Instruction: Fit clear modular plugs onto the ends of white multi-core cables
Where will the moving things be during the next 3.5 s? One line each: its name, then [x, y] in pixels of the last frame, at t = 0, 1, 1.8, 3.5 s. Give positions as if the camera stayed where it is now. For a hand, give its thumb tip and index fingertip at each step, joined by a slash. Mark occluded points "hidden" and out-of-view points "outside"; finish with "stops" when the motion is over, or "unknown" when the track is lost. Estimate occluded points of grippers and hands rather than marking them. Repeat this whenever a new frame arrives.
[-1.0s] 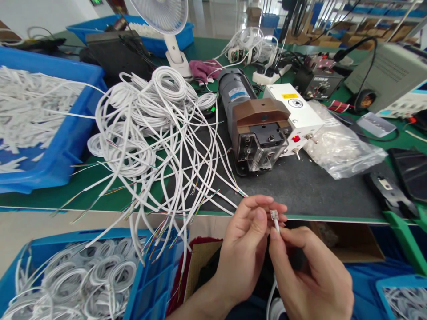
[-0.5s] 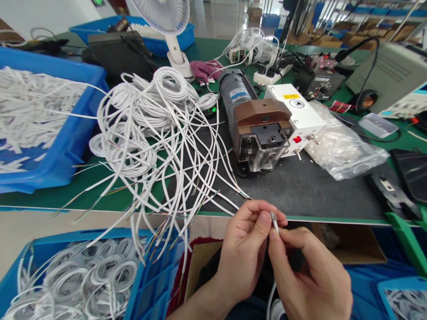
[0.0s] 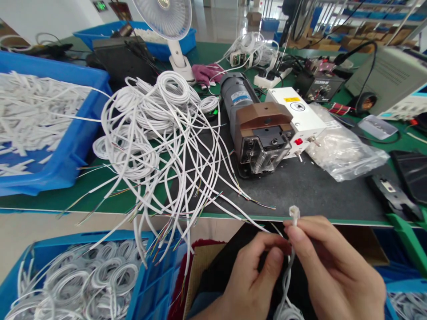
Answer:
coiled white cable with clear plug: [287, 289] [285, 274] [281, 266] outside
left hand: [280, 246]/[291, 249] [283, 238]/[292, 245] [279, 224]/[289, 234] outside
right hand: [291, 232]/[286, 232] [266, 178]/[265, 193] [262, 171]/[259, 183] unknown

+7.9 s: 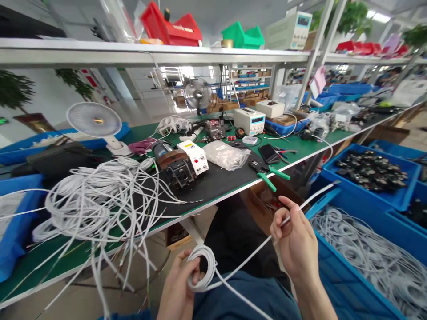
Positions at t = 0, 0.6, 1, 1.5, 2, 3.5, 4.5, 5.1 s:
coiled white cable: [206, 268] [225, 252] [222, 306] [210, 315] [193, 301] [217, 289] stops
left hand: [201, 256]/[194, 252] [233, 233]/[238, 227] [229, 240]/[233, 236] [217, 238]/[229, 235] [194, 228]/[211, 221] [217, 258]/[229, 262] [217, 261]/[219, 264] [220, 268]/[222, 268]
right hand: [291, 203]/[279, 198] [253, 241]/[242, 258] [226, 266]/[233, 294] [230, 275]/[227, 275] [216, 284]/[206, 266] [220, 256]/[220, 256] [220, 253]/[223, 250] [225, 265]/[222, 265]

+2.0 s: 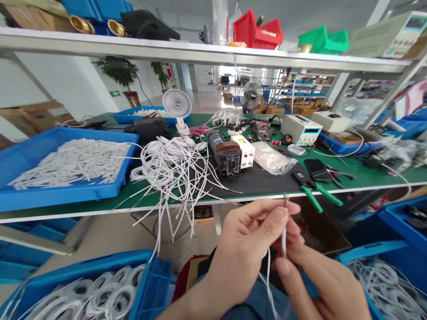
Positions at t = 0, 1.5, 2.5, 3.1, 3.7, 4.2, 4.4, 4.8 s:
left hand: [290, 212]/[303, 213] [269, 248]/[277, 257] [266, 251]/[266, 254] [267, 259]/[268, 259] [264, 263]/[273, 263] [262, 248]/[260, 251] [263, 249]/[261, 251] [263, 252]/[264, 254]
right hand: [279, 269]/[272, 249] [271, 247]/[273, 248] [269, 245]/[271, 243] [274, 258]/[274, 257] [271, 268]/[265, 261] [275, 254]/[271, 244] [274, 253]/[269, 239] [273, 252]/[265, 240]

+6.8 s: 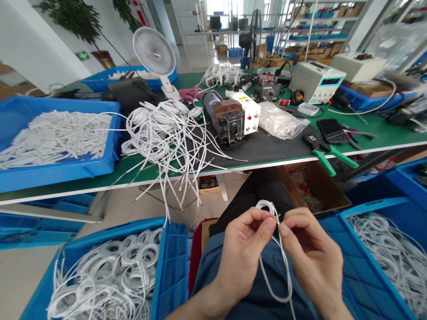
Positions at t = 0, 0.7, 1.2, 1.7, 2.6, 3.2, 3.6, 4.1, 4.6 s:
left hand: [276, 220]/[276, 223] [277, 222]/[280, 229] [279, 226]/[280, 233] [274, 221]/[276, 230] [276, 221]/[277, 231] [277, 223]/[279, 230] [283, 225]/[285, 229] [286, 218]/[285, 227] [287, 214]/[287, 223]
right hand: [282, 226]/[285, 236] [287, 227]/[285, 228] [283, 221]/[284, 230] [281, 216]/[282, 227] [284, 222]/[285, 232] [283, 222]/[282, 226] [290, 218]/[291, 228] [288, 216]/[289, 227] [295, 212]/[289, 219]

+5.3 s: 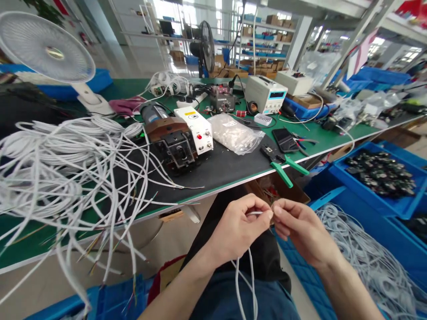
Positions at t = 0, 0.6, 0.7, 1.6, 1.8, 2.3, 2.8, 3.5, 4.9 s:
coiled white cable: [246, 267] [251, 211] [252, 206] [250, 200] [250, 200] [252, 198] [258, 202] [259, 203] [244, 194]
green-handled crimping pliers: [279, 163] [279, 163] [279, 163] [279, 163] [277, 162] [293, 167] [302, 177] [298, 178] [286, 166]
left hand: [273, 213]/[271, 221] [281, 183]/[279, 189] [282, 179]/[280, 186] [278, 173]/[276, 179] [277, 171]/[276, 179] [278, 169]/[276, 176] [294, 173]/[294, 177] [293, 175]/[294, 180] [255, 164]/[255, 174]
right hand: [272, 206]/[274, 221] [284, 183]/[283, 188] [285, 179]/[285, 187] [286, 167]/[291, 165] [276, 175]/[292, 158] [291, 176]/[290, 170] [300, 194]/[294, 186] [296, 193]/[296, 192] [284, 175]/[297, 162]

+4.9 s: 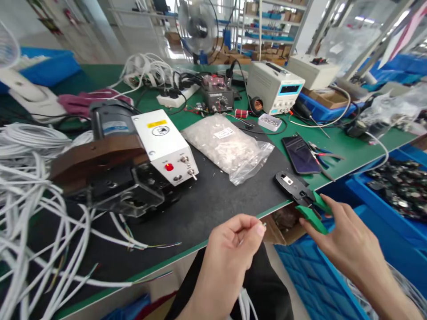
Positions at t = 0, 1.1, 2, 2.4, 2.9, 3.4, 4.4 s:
coiled white cable: [245, 302] outside outside outside outside outside outside
green-handled crimping pliers: [304, 199] hidden [259, 208] stops
clear modular plug: hidden hidden [210, 245] [208, 250] [201, 257] [205, 259] [200, 239]
left hand: [264, 222]/[263, 234] [200, 243]/[207, 256] [204, 250]/[212, 265] [202, 252]/[211, 263] [201, 259]/[209, 266] [203, 261]/[197, 267] [192, 255]/[186, 248]
right hand: [303, 216]/[321, 195] [254, 164]/[257, 165] [210, 249]/[212, 236] [208, 254]/[210, 244] [206, 263]/[201, 256] [204, 265]/[207, 255] [185, 274]/[192, 269]

